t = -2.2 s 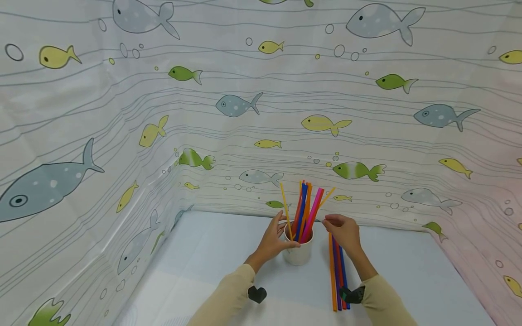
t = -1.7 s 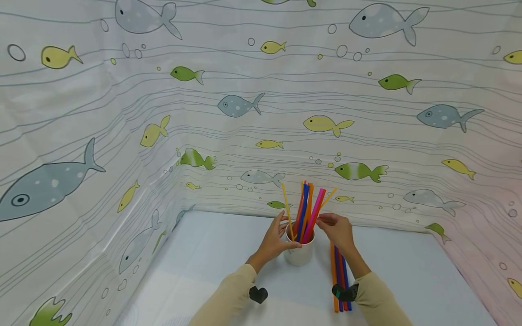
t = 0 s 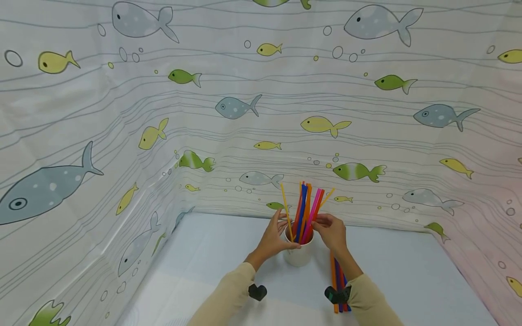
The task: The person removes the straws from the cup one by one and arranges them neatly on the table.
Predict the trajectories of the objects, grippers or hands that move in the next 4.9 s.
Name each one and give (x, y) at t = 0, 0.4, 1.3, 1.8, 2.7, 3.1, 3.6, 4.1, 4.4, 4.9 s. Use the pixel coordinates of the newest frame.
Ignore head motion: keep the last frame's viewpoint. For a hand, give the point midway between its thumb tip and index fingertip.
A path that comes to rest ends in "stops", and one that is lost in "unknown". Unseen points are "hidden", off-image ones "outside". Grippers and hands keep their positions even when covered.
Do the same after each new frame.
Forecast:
red straw: (311, 222) (314, 217) (340, 193) (349, 210) (356, 246) (355, 255) (352, 265) (349, 268) stops
right hand: (310, 221) (312, 217) (338, 190) (349, 201) (352, 231) (350, 242) (348, 253) (344, 256) stops

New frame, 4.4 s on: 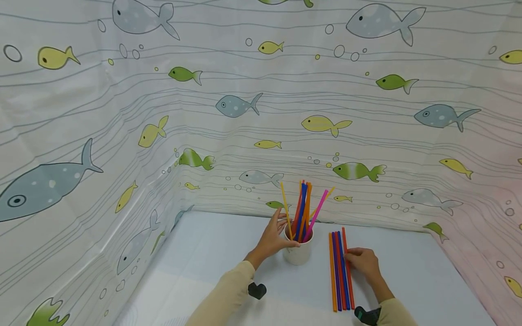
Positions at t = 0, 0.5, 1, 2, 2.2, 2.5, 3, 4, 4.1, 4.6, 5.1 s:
pink straw: (313, 222) (313, 222) (313, 222) (313, 222) (313, 222) (313, 222) (313, 222) (313, 222) (313, 222) (314, 219) (321, 208)
right hand: (344, 256) (344, 258) (343, 258) (338, 234) (333, 229) (323, 222) (313, 220) (309, 221) (309, 221) (310, 218) (317, 205)

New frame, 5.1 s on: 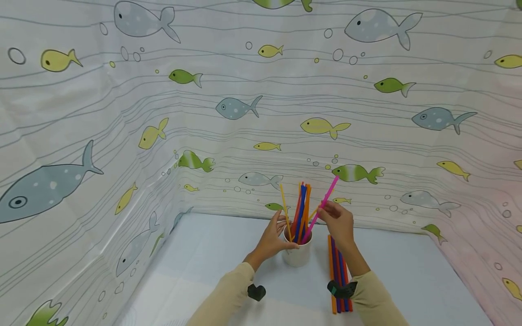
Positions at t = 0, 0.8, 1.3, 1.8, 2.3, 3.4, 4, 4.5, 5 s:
pink straw: (321, 209) (346, 208) (353, 233) (354, 252) (354, 267) (353, 274) (350, 266) stops
right hand: (317, 206) (345, 199) (351, 221) (350, 239) (349, 254) (346, 261) (346, 250) (333, 226) (313, 215)

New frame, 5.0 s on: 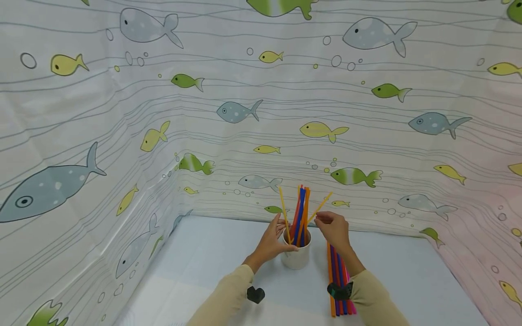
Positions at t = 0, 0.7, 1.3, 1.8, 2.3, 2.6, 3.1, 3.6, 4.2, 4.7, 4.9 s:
orange straw: (305, 221) (305, 221) (302, 222) (302, 223) (304, 222) (305, 220) (312, 215) (320, 205) (335, 204) (346, 223) (350, 230)
right hand: (312, 218) (302, 218) (298, 220) (298, 221) (300, 219) (301, 216) (308, 212) (316, 199) (331, 195) (343, 213) (347, 218)

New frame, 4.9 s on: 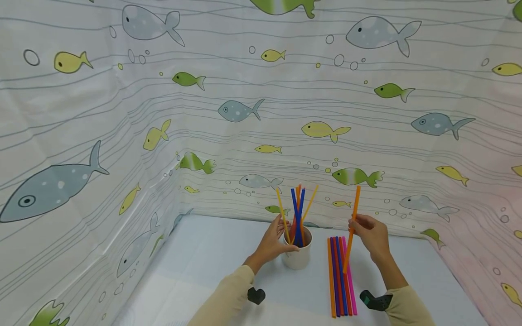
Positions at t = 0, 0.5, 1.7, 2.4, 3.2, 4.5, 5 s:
orange straw: (352, 230) (359, 243) (358, 265) (355, 270) (352, 273) hidden (347, 256)
right hand: (348, 218) (355, 230) (353, 254) (351, 261) (350, 262) (311, 217) (300, 217)

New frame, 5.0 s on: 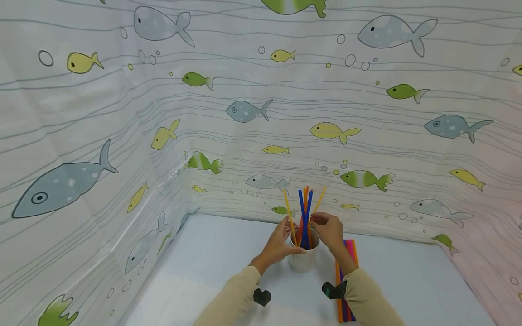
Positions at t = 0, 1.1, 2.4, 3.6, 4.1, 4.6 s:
orange straw: (308, 221) (306, 223) (322, 209) (352, 209) (363, 236) (364, 258)
right hand: (307, 219) (302, 222) (318, 207) (349, 204) (360, 228) (360, 249)

